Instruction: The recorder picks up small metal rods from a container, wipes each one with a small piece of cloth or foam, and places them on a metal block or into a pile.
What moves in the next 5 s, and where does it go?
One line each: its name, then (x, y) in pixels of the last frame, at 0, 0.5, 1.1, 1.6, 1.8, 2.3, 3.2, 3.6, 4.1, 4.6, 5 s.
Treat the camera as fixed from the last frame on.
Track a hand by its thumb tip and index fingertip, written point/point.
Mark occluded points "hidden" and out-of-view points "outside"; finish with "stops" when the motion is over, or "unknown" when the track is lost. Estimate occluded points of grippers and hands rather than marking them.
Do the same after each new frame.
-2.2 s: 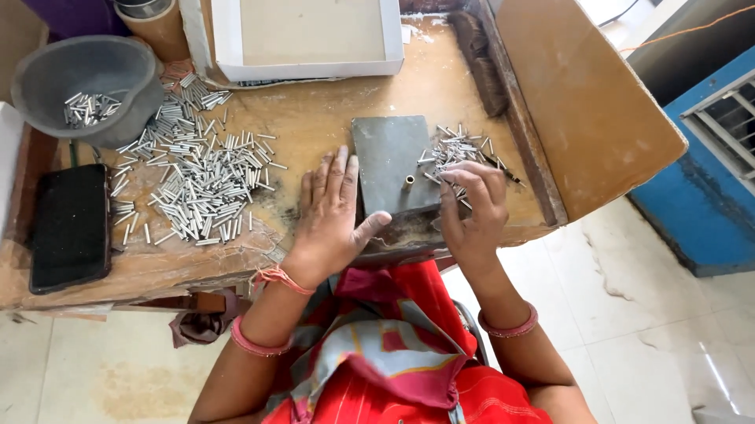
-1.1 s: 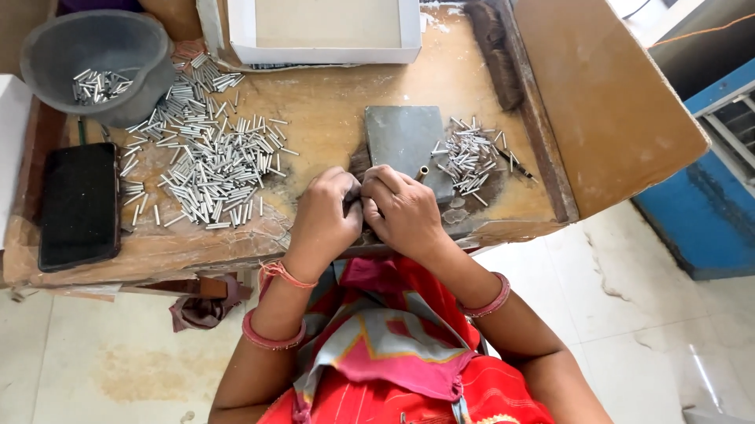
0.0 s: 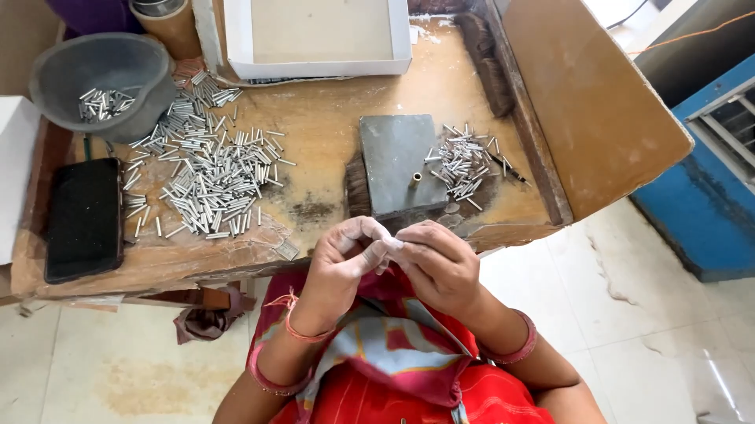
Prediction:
small silver metal rod: hidden hidden hidden hidden (400, 241) (408, 254) (410, 253) (416, 256) (422, 261) (416, 246) hidden
left hand: (384, 243)/(383, 243) (268, 189)/(277, 180) (393, 227)/(393, 219) (392, 249)/(399, 243) (395, 255)/(402, 248) (403, 259)/(392, 256) (408, 259)/(401, 256) (411, 259)/(402, 257) (415, 263)/(408, 264) (415, 252)/(404, 252) (372, 178)/(367, 154)
right hand: (396, 252)/(394, 239) (396, 231)/(397, 225) (415, 222)/(406, 226) (416, 257)/(404, 245) (425, 253)/(419, 248) (429, 256)/(424, 250) (424, 261)/(420, 245) (428, 257)/(429, 247) (431, 263)/(432, 256) (423, 253)/(426, 245) (456, 181)/(460, 176)

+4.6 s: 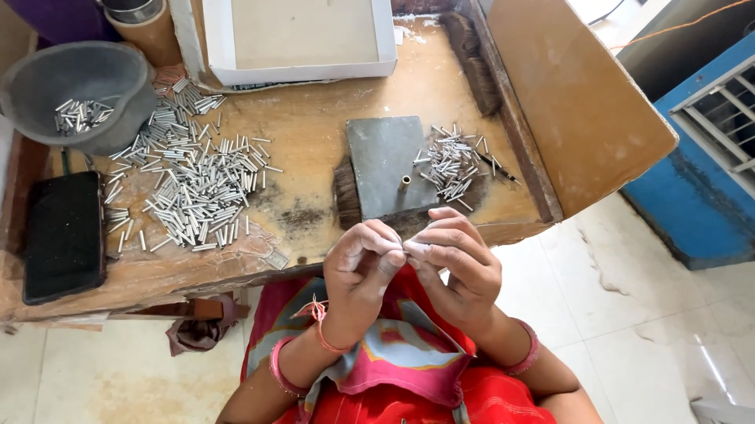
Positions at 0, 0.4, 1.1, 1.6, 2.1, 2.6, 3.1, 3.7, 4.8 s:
small silver metal rod: (275, 167) (275, 167) (275, 167) (275, 167) (275, 167) (275, 167) (275, 167) hidden (384, 250)
left hand: (403, 254)/(392, 255) (359, 179)/(353, 156) (308, 161)/(333, 154) (337, 219)/(338, 202) (350, 223)/(349, 205) (359, 233)/(352, 231) (351, 226)/(352, 225) (312, 214)/(317, 203) (380, 264)/(389, 261)
right hand: (411, 255)/(413, 247) (444, 180)/(448, 175) (354, 219)/(350, 210) (353, 219)/(352, 206) (374, 215)/(374, 211) (378, 270)/(379, 257) (385, 240)/(383, 231) (382, 235)/(383, 228) (412, 265)/(405, 259)

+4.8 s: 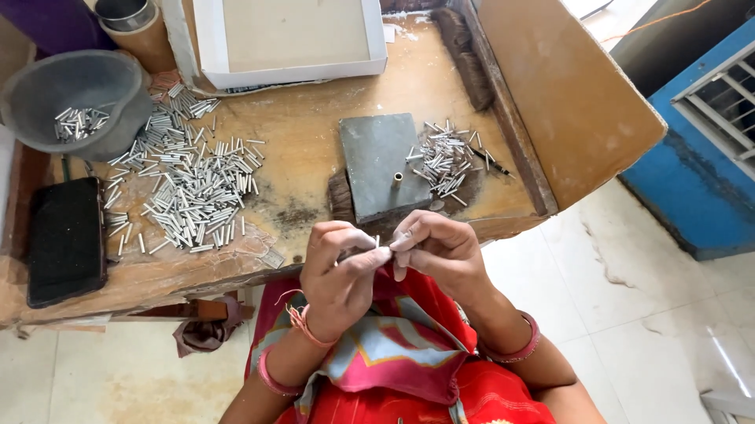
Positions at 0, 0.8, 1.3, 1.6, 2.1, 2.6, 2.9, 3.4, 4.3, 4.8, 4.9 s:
small silver metal rod: (377, 241) (389, 250) (389, 249) (394, 254) (396, 251) (393, 255) (390, 227) hidden hidden hidden hidden
left hand: (375, 256)/(384, 252) (384, 258)/(371, 255) (384, 254)/(374, 251) (386, 255)/(381, 256) (393, 256)/(382, 252) (395, 256)/(386, 263) (387, 230)/(377, 228) (371, 206)/(335, 160) (336, 223)/(334, 206) (350, 232)/(350, 202) (361, 240)/(365, 219)
right hand: (407, 257)/(400, 251) (405, 254)/(403, 247) (406, 257)/(399, 238) (407, 256)/(403, 240) (406, 255)/(410, 245) (402, 259)/(405, 251) (397, 226)/(399, 220) (421, 184)/(422, 177) (349, 218)/(346, 210) (373, 225)/(368, 221) (376, 235)/(369, 231)

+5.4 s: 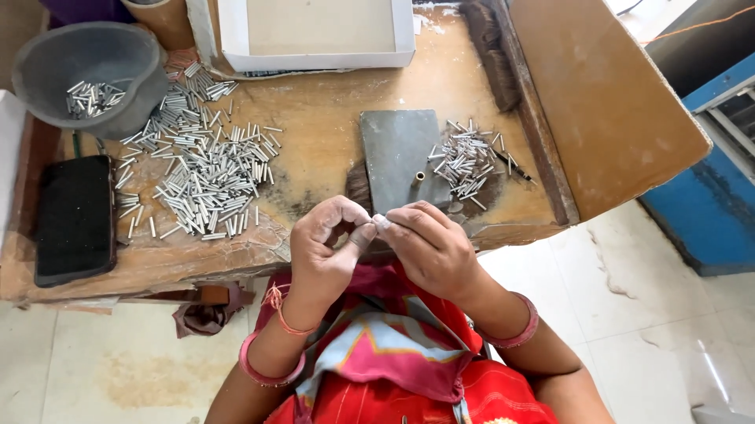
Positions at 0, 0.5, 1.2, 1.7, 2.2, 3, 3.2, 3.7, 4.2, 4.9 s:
left hand: (372, 226)/(364, 228) (339, 226)/(344, 216) (372, 247)/(373, 225) (367, 249)/(365, 251) (257, 226)/(263, 206) (395, 226)/(397, 220) (397, 239)/(402, 231) (396, 256)/(405, 248) (406, 258)/(394, 253) (402, 253)/(391, 248)
right hand: (387, 236)/(382, 222) (364, 229)/(360, 219) (389, 240)/(387, 239) (379, 260)/(379, 244) (394, 235)/(394, 230) (417, 226)/(410, 227) (418, 232)/(411, 233) (422, 261)/(410, 250) (435, 255)/(428, 250) (416, 256)/(415, 223)

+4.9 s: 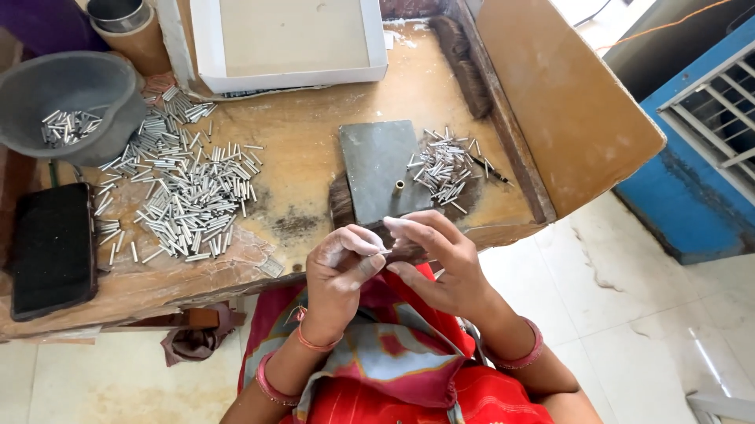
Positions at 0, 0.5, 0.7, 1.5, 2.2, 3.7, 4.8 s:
small silver metal rod: (387, 251) (392, 257) (392, 257) (393, 264) (401, 284) hidden hidden
left hand: (382, 259)/(371, 255) (386, 257)/(377, 259) (388, 259)/(378, 258) (391, 268)/(381, 267) (396, 278)/(386, 284) (347, 210)/(338, 176) (327, 235)/(326, 220)
right hand: (395, 261)/(392, 229) (408, 256)/(403, 246) (405, 257)/(401, 249) (403, 265)/(407, 259) (406, 282)/(411, 279) (431, 193)/(432, 182) (340, 231)/(338, 223)

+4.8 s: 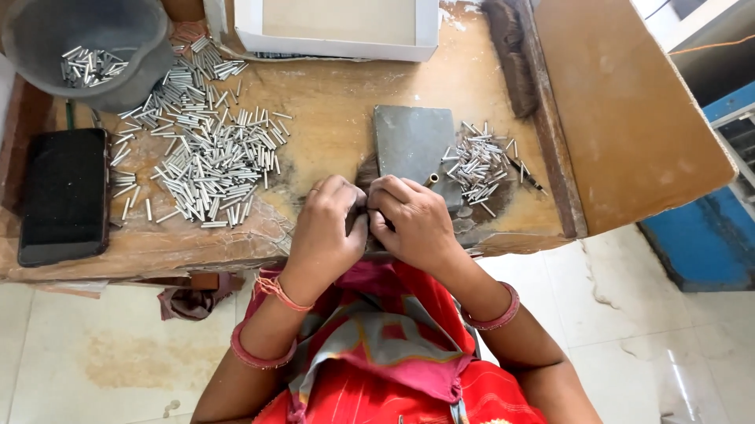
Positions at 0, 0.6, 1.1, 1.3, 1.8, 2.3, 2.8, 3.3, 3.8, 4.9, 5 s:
small silver metal rod: (265, 180) (265, 180) (265, 180) (265, 180) hidden hidden hidden (419, 244) (421, 248) (432, 260) (434, 259)
left hand: (360, 216)/(362, 200) (385, 237)/(394, 221) (388, 236)/(386, 235) (382, 232)/(382, 233) (270, 178)/(280, 166) (405, 225)/(407, 218) (400, 248)/(409, 238) (408, 249)/(398, 245) (411, 253)/(400, 250) (421, 261)/(416, 260) (422, 263)/(415, 258)
right hand: (375, 213)/(374, 205) (403, 239)/(399, 236) (397, 248)/(402, 228) (397, 241)/(398, 231) (398, 233)/(402, 227) (427, 222)/(419, 223) (422, 252)/(411, 238) (441, 251)/(440, 248) (435, 252)/(433, 247) (439, 262)/(444, 254) (440, 260)/(445, 252)

